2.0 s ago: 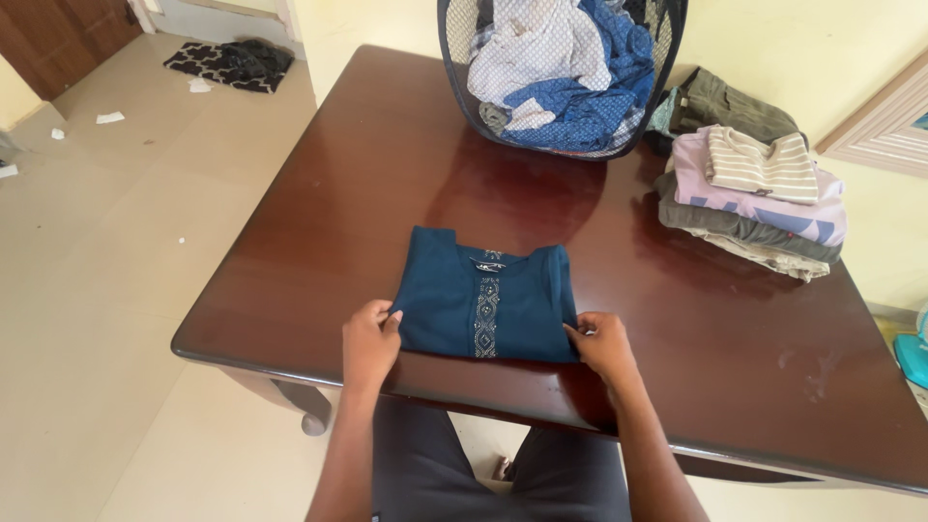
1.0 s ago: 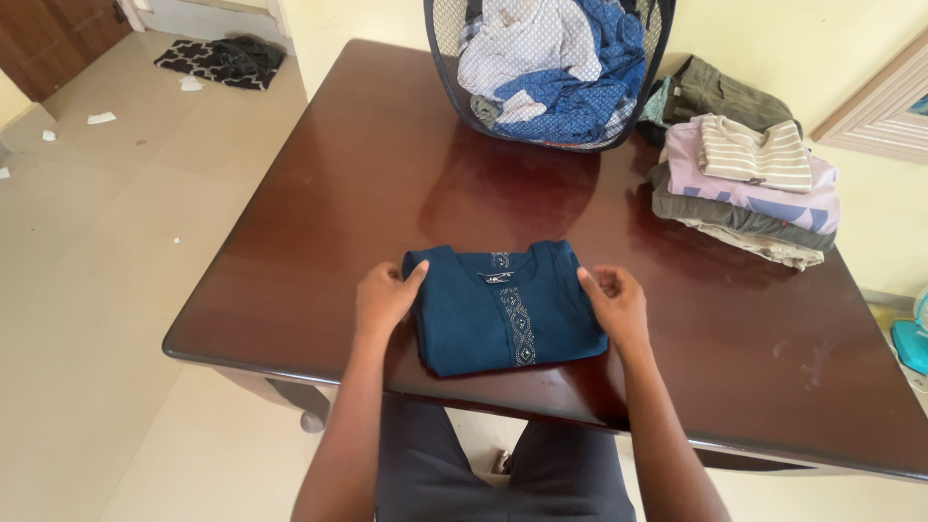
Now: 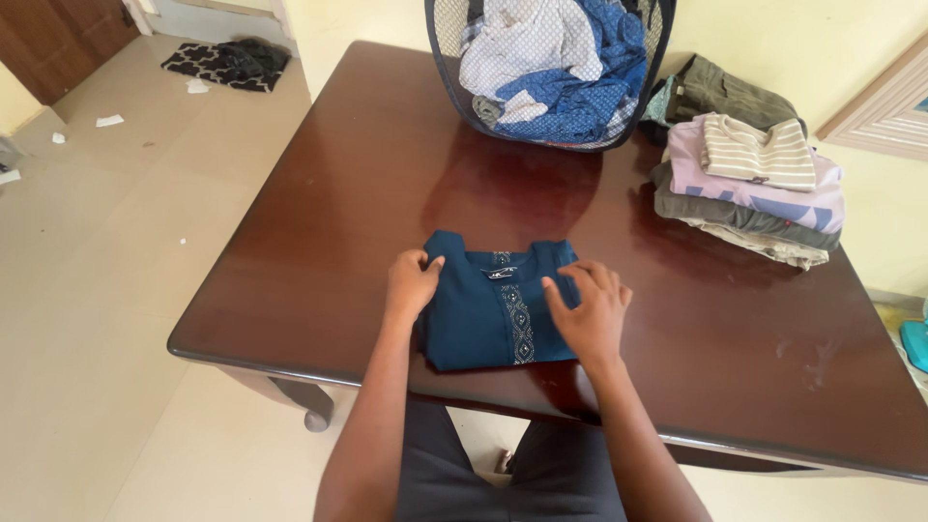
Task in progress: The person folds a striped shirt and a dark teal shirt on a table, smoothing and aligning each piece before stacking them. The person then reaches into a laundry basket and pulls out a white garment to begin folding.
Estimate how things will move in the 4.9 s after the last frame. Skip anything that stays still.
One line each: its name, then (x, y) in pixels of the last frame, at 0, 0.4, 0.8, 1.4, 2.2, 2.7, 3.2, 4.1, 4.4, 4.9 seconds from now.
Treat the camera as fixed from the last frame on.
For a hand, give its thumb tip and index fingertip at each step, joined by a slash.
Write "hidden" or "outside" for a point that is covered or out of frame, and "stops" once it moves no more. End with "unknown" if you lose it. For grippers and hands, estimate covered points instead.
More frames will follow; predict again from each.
dark teal embroidered shirt: (500, 307) (500, 305) (494, 304) (499, 306) (501, 304) (500, 299) (504, 301) (550, 313) (562, 307) (576, 301)
left hand: (443, 255)/(431, 269) (417, 271)/(398, 271) (430, 295)/(428, 296) (424, 275)/(395, 269) (428, 244)/(415, 242) (439, 236)/(438, 238) (432, 245)/(401, 244) (499, 287)/(485, 258) (517, 294)/(486, 260) (534, 289)/(513, 257)
right hand: (547, 284)/(562, 275) (501, 312)/(514, 292) (458, 348)/(482, 301) (504, 318)/(533, 283) (558, 290)/(585, 275) (552, 299)/(586, 277) (580, 296)/(609, 281) (646, 321)/(620, 303) (623, 321)/(599, 306) (615, 315)/(598, 299)

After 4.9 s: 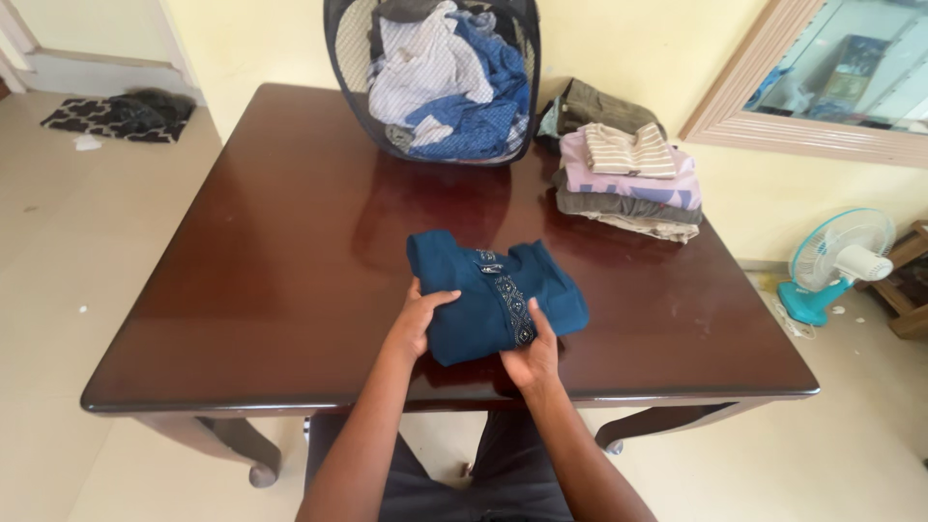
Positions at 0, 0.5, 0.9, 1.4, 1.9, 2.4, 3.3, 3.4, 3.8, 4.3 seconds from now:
dark teal embroidered shirt: (496, 297) (570, 296) (642, 267) (698, 122) (631, 148) (646, 147) (643, 160) stops
left hand: (456, 291)/(436, 267) (518, 282)/(513, 263) (507, 245)/(511, 250) (522, 261)/(500, 225) (521, 257)/(491, 225) (519, 257)/(490, 223) (519, 258)/(488, 222) (517, 257)/(487, 222) (514, 254)/(484, 220) (494, 257)/(472, 222)
right hand: (531, 303)/(516, 292) (586, 309)/(577, 296) (654, 280)/(648, 266) (707, 129)/(700, 115) (646, 158)/(641, 152) (651, 164)/(653, 156) (657, 187)/(685, 190) (659, 186)/(695, 183) (660, 185)/(684, 180) (595, 252)/(594, 247)

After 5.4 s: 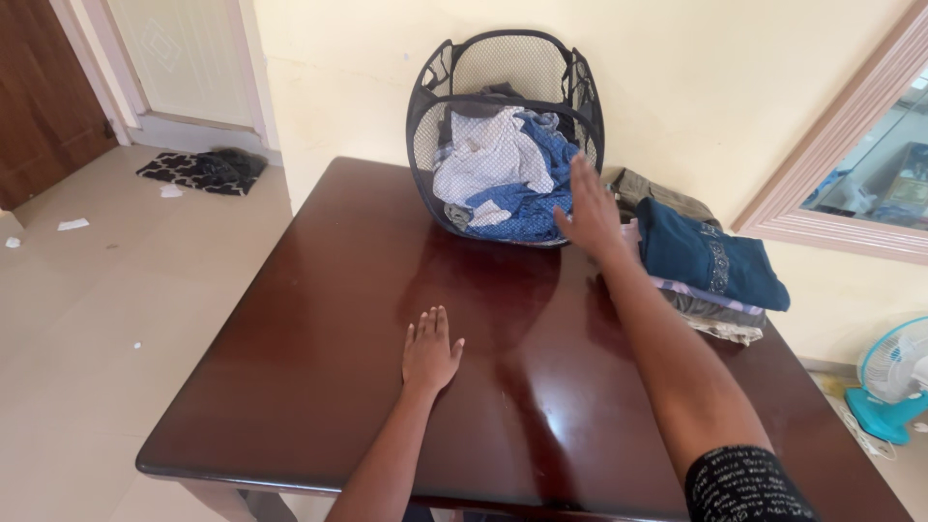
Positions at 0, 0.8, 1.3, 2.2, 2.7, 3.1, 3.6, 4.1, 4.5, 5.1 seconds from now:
black mesh laundry basket: (506, 142) (505, 146) (510, 159) (513, 177) (502, 175) (499, 175) (501, 179) (510, 162) stops
white printed t-shirt: (487, 157) (487, 157) (487, 157) (487, 157) (487, 157) (472, 198) (535, 91) (648, 94) (751, 125) (511, 353)
left hand: (461, 341)/(438, 307) (456, 339)/(435, 296) (452, 324)/(429, 285) (461, 253)/(449, 236) (446, 272)/(431, 267) (446, 278)/(433, 272) (442, 240)/(430, 206) (503, 251)/(473, 200) (492, 281)/(458, 234) (460, 332)/(457, 318)
right hand: (556, 210)/(578, 157) (543, 206)/(543, 181) (528, 265)/(543, 260) (515, 308)/(548, 311) (503, 258)/(477, 213) (487, 233)/(481, 212) (586, 65)/(596, 70) (727, 71)/(737, 76) (788, 93)/(819, 90) (546, 268)/(557, 277)

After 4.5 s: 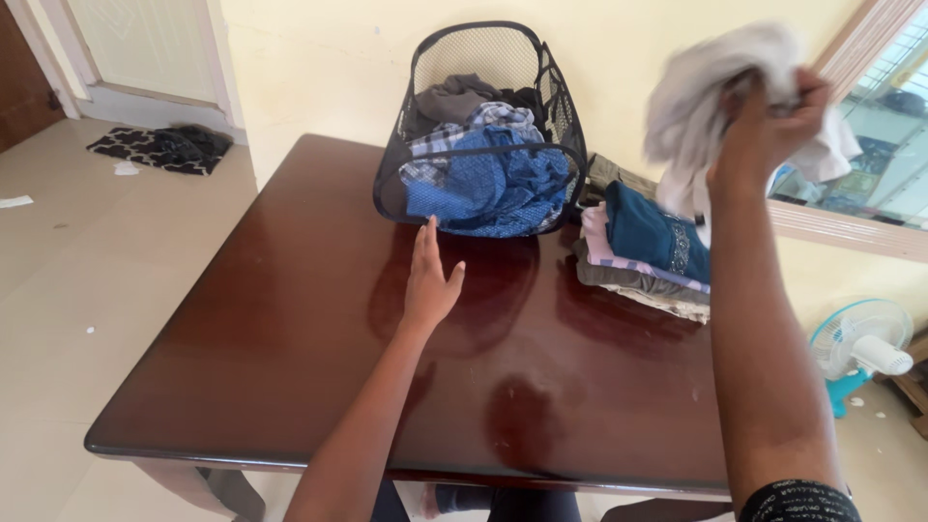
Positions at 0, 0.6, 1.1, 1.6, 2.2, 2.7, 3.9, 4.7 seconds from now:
white printed t-shirt: (718, 109) (475, 347) (464, 342) (489, 315) (458, 308) (494, 344) (609, 274) (472, 347)
left hand: (464, 264)/(429, 215) (432, 315)/(428, 302) (447, 275)/(442, 250) (352, 239)/(346, 208) (397, 313)/(402, 304) (406, 250)/(411, 211) (411, 141)/(416, 138) (328, 233)/(324, 237)
right hand: (753, 76)/(783, 74) (517, 251)/(528, 259) (506, 298)/(511, 297) (643, 232)/(624, 229) (531, 370)/(531, 357) (625, 291)/(624, 267) (795, 109)/(814, 91) (453, 325)/(465, 304)

